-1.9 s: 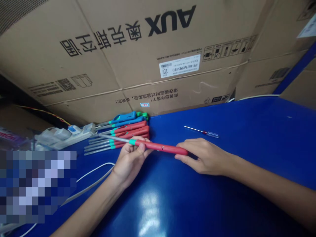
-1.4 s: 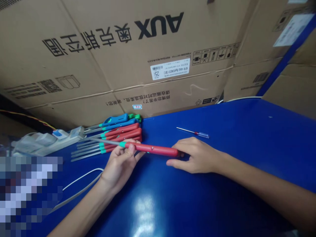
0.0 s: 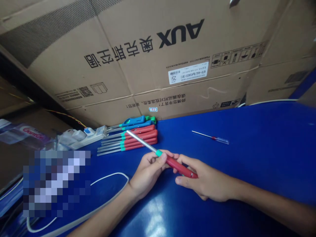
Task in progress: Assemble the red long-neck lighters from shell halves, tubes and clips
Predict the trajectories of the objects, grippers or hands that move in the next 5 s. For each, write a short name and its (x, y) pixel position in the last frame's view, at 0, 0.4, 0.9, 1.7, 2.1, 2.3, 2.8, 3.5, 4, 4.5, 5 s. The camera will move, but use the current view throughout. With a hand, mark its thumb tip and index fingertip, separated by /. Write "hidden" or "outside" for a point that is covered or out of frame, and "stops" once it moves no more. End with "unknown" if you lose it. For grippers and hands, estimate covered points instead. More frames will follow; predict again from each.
red long-neck lighter: (171, 161) (171, 161) (170, 161) (171, 162) (172, 162) (172, 162) (172, 163) (167, 158) (155, 148) (157, 148) (154, 147)
left hand: (169, 154)/(174, 156) (169, 154)/(174, 155) (169, 153)/(174, 155) (169, 155)/(176, 156) (169, 155)/(177, 156) (169, 156)/(177, 156) (171, 157)/(178, 157) (161, 148)/(165, 150) (148, 138)/(152, 140) (157, 147)/(159, 140) (153, 139)/(158, 145)
right hand: (174, 180)/(168, 160) (176, 181)/(169, 158) (176, 181)/(169, 155) (177, 188)/(166, 158) (177, 188)/(166, 157) (179, 185)/(167, 159) (181, 185)/(168, 165) (184, 175)/(174, 159) (182, 161)/(180, 155) (185, 142)/(182, 147) (182, 155)/(179, 152)

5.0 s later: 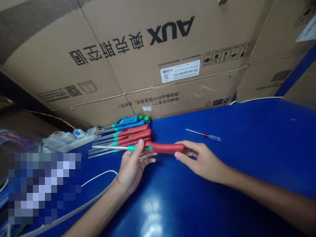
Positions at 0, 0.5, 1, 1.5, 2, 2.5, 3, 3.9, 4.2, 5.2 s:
red long-neck lighter: (147, 147) (148, 147) (148, 148) (149, 149) (156, 154) (164, 157) (165, 158) (164, 156) (165, 158) (152, 148)
left hand: (145, 140)/(151, 145) (149, 142)/(151, 146) (148, 142)/(149, 147) (151, 142)/(154, 152) (161, 153)/(161, 158) (169, 159)/(166, 176) (171, 160)/(166, 180) (170, 159)/(166, 178) (170, 160)/(166, 179) (150, 143)/(147, 148)
right hand: (175, 155)/(172, 151) (174, 160)/(173, 153) (175, 166)/(171, 154) (177, 167)/(174, 152) (179, 173)/(167, 154) (180, 168)/(162, 155) (184, 166)/(168, 159) (184, 165)/(166, 156) (185, 166)/(169, 159) (181, 159)/(174, 147)

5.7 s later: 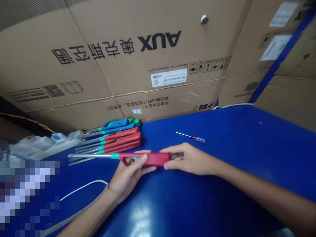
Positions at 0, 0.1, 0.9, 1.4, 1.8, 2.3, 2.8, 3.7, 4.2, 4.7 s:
red long-neck lighter: (133, 158) (129, 156) (129, 152) (133, 153) (134, 161) (143, 162) stops
left hand: (148, 154)/(148, 150) (145, 152)/(143, 148) (147, 152)/(138, 152) (147, 153)/(141, 152) (145, 153)/(141, 156) (152, 168)/(149, 155) (153, 167)/(150, 155) (154, 167)/(150, 155) (152, 169)/(148, 157) (152, 169)/(149, 157)
right hand: (163, 167)/(157, 157) (175, 148)/(169, 138) (258, 119)/(259, 119) unknown

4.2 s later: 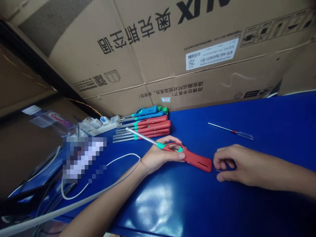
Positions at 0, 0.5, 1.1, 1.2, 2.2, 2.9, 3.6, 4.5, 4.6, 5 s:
tiny metal screw: (218, 170) hidden hidden hidden hidden (210, 164) (211, 163) hidden hidden hidden
right hand: (215, 178)/(219, 173) (215, 166)/(222, 168) (212, 162)/(211, 165) (214, 161)/(211, 163) (214, 161)/(208, 163) (215, 163)/(207, 167) (217, 165)/(211, 166) (216, 164)/(215, 170) (215, 164)/(216, 170) (213, 164)/(217, 170)

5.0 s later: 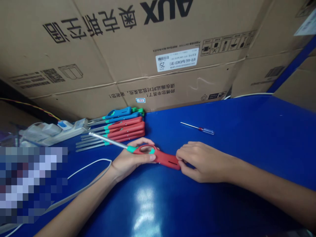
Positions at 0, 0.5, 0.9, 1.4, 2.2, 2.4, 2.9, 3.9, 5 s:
small clear-handled screwdriver: (200, 129) (200, 129) (200, 129) (200, 129) (198, 120) (197, 130) (197, 138) (195, 137) (193, 141)
right hand: (182, 162)/(185, 167) (178, 158)/(186, 165) (183, 162)/(185, 167) (180, 162)/(183, 164) (201, 120)/(203, 125) (200, 131)/(200, 125) (199, 136)/(195, 128) (197, 136)/(194, 128) (195, 145)/(186, 135)

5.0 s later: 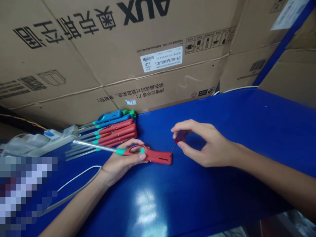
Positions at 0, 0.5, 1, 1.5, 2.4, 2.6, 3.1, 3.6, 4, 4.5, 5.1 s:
small clear-handled screwdriver: (177, 140) (178, 143) (178, 143) (178, 145) stops
right hand: (182, 144)/(172, 135) (181, 148)/(173, 136) (177, 149)/(172, 136) (179, 149)/(175, 144) (180, 149)/(168, 137) (180, 148)/(171, 142) (178, 149)/(167, 139) (178, 148)/(166, 138) (182, 150)/(169, 144) (179, 150)/(169, 142) (182, 150)/(173, 146)

